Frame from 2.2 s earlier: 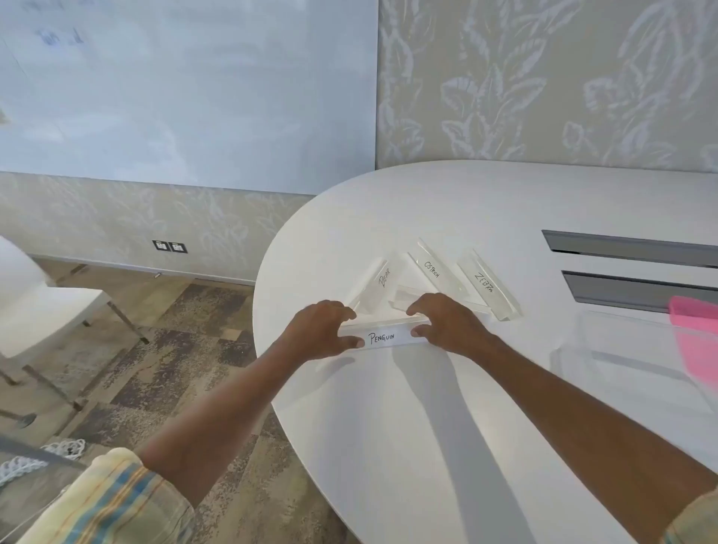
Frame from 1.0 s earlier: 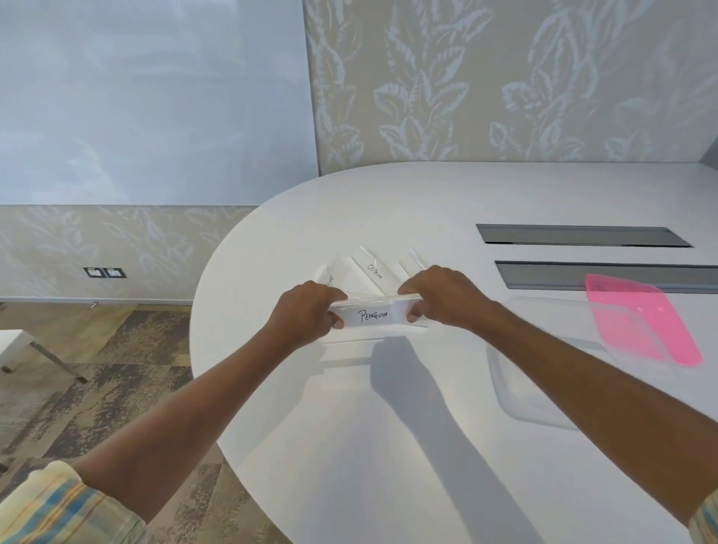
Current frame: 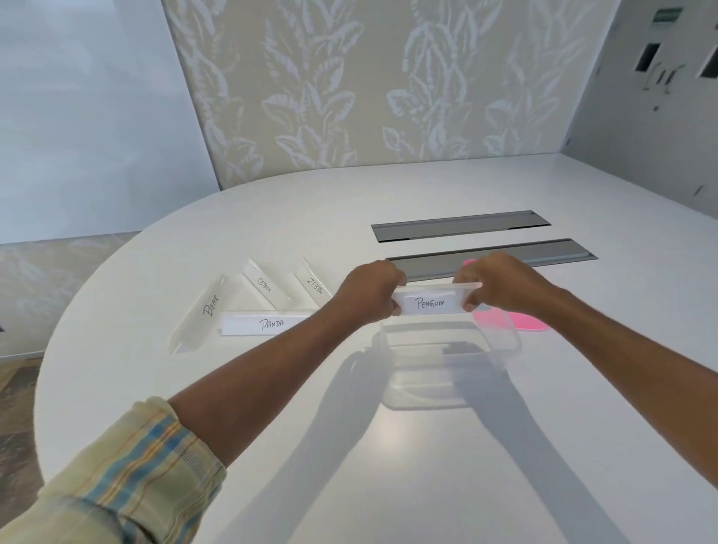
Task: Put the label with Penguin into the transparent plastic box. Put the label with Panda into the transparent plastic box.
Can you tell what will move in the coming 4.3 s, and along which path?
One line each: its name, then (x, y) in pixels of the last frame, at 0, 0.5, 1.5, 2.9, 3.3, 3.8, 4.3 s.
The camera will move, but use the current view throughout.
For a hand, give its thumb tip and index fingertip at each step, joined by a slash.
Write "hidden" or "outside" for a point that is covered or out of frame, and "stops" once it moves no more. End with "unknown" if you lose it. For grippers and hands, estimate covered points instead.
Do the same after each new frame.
Penguin label: (433, 301) (442, 310) (437, 334) hidden (438, 333) stops
left hand: (395, 307)/(399, 279) (405, 318)/(405, 297) (393, 335)/(400, 322) (231, 311)/(236, 291) (226, 325)/(235, 302) (226, 322)/(239, 307) (222, 318)/(234, 310)
right hand: (472, 311)/(463, 294) (477, 319)/(468, 299) (471, 334)/(463, 317) (293, 298)/(295, 284) (294, 322)/(293, 300) (300, 324)/(297, 313) (306, 314)/(300, 303)

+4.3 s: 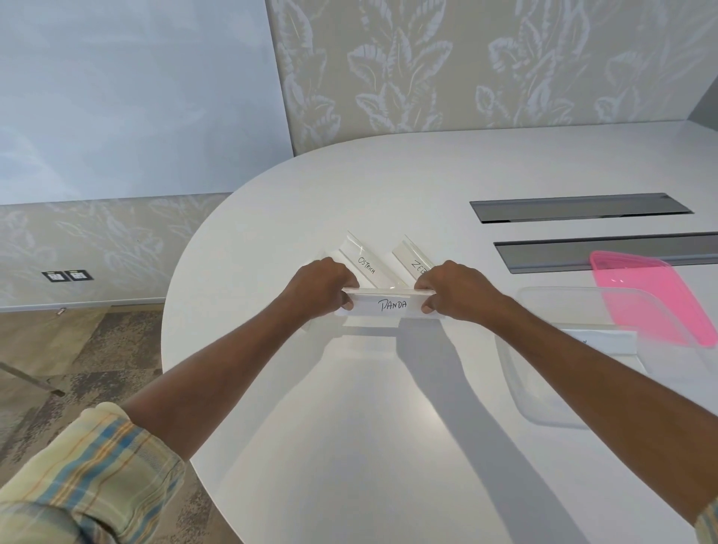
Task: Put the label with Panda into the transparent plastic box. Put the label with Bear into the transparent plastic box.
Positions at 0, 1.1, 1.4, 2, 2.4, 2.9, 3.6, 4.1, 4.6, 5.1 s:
Panda label: (389, 303) (582, 305) (606, 320) (598, 353) (596, 366) (593, 371) stops
left hand: (342, 304)/(351, 295) (526, 301)/(530, 278) (555, 317)/(556, 291) (558, 357)/(553, 329) (542, 355)/(550, 349) (545, 358)/(548, 347) (504, 283)/(488, 283) (331, 285)/(314, 277) (315, 309)/(288, 308) (299, 324)/(286, 314)
right hand: (430, 306)/(421, 293) (637, 316)/(618, 287) (661, 337)/(643, 309) (650, 364)/(628, 336) (646, 370)/(622, 349) (646, 370)/(624, 356) (563, 292)/(571, 285) (410, 293)/(416, 286) (354, 291)/(356, 283) (341, 277)/(325, 255)

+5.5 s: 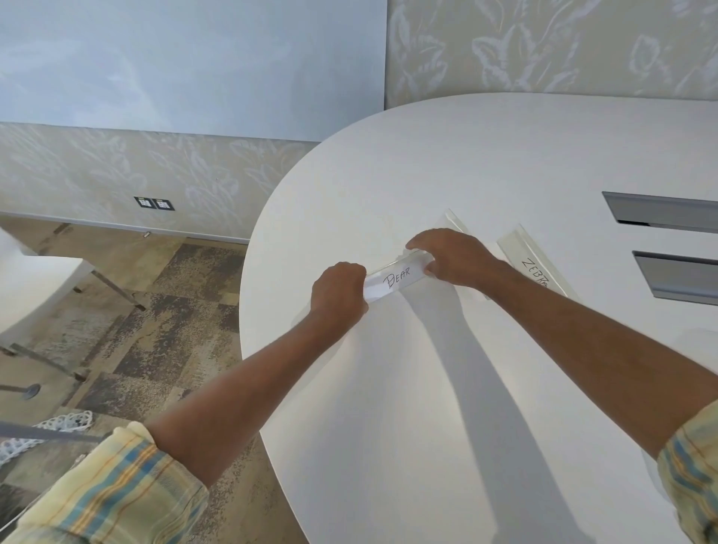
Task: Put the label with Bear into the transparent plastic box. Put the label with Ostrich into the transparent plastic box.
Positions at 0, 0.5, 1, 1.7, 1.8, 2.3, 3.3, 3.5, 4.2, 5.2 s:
Bear label: (394, 278) (397, 286) (438, 286) (630, 314) (682, 330) outside outside outside outside outside
left hand: (353, 304)/(353, 292) (344, 309)/(357, 287) (379, 301)/(397, 268) (544, 328)/(578, 297) (581, 339)/(616, 312) outside outside (716, 433)/outside outside (492, 266)/(501, 261)
right hand: (433, 267)/(411, 245) (445, 285)/(429, 271) (493, 295)/(478, 275) outside/(702, 305) outside outside outside outside outside (589, 290)/(597, 289)

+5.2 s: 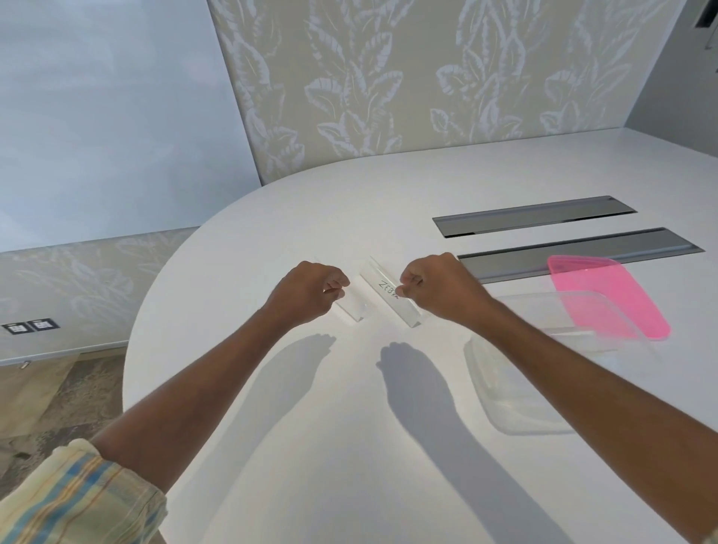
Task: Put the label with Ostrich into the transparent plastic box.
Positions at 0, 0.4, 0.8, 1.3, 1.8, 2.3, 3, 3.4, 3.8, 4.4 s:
Ostrich label: (346, 303) (337, 292) (337, 290) (339, 292) (334, 290) (344, 283) (467, 282) (544, 302) (558, 325) (552, 346)
left hand: (337, 293)/(344, 288) (316, 285)/(324, 275) (311, 274)/(327, 255) (309, 274)/(330, 266) (297, 268)/(318, 267) (297, 274)/(317, 272) (422, 279)/(423, 261) (502, 304)/(495, 278) (520, 329)/(512, 304) (505, 346)/(499, 333)
right hand: (399, 291)/(406, 289) (355, 303)/(366, 288) (349, 308)/(365, 306) (350, 306)/(365, 305) (353, 300)/(364, 293) (376, 297)/(381, 288) (513, 290)/(502, 274) (588, 309)/(574, 287) (604, 328)/(587, 308) (598, 336)/(598, 331)

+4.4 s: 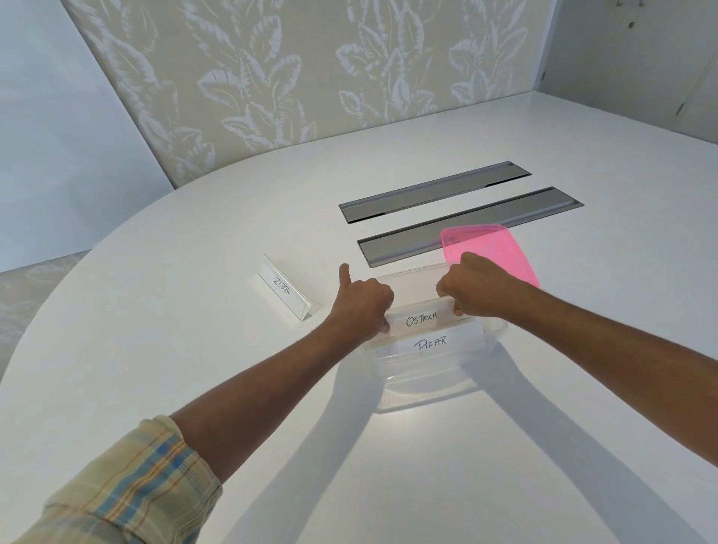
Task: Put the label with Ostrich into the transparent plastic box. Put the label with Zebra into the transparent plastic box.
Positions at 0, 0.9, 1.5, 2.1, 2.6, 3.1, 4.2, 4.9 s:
Zebra label: (284, 287) (284, 287) (287, 290) (290, 291) (281, 285) (297, 265) (422, 287) (422, 310)
left hand: (379, 326)/(372, 314) (307, 262)/(315, 250) (261, 274)/(281, 257) (260, 275)/(283, 266) (248, 274)/(272, 264) (245, 258)/(274, 252) (384, 298)/(377, 277) (385, 317)/(380, 302)
right hand: (462, 303)/(461, 298) (362, 273)/(377, 277) (292, 299)/(307, 289) (295, 302)/(307, 302) (291, 295)/(303, 294) (322, 275)/(334, 268) (465, 283)/(447, 263) (466, 294)/(462, 293)

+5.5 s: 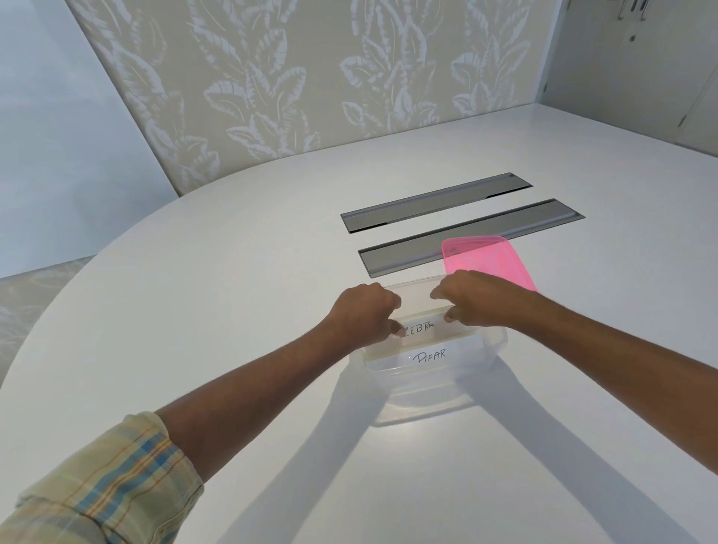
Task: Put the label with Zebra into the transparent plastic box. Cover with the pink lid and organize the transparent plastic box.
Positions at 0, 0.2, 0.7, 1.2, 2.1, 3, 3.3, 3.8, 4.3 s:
pink plastic lid: (488, 268) (488, 268) (488, 268) (490, 274) (505, 217) (443, 221) (434, 265) (422, 305) (421, 316)
left hand: (404, 322)/(391, 304) (426, 283)/(418, 276) (445, 237)/(444, 248) (443, 266)/(441, 272) (463, 210)/(455, 235) (380, 230)/(387, 226) (367, 261)/(375, 260) (351, 289)/(345, 317) (354, 297)/(352, 316)
right hand: (447, 311)/(441, 297) (446, 287)/(445, 275) (518, 251)/(522, 244) (522, 271)/(529, 275) (552, 229)/(551, 201) (491, 254)/(492, 221) (492, 237)/(495, 235) (466, 274)/(475, 276) (468, 285)/(479, 286)

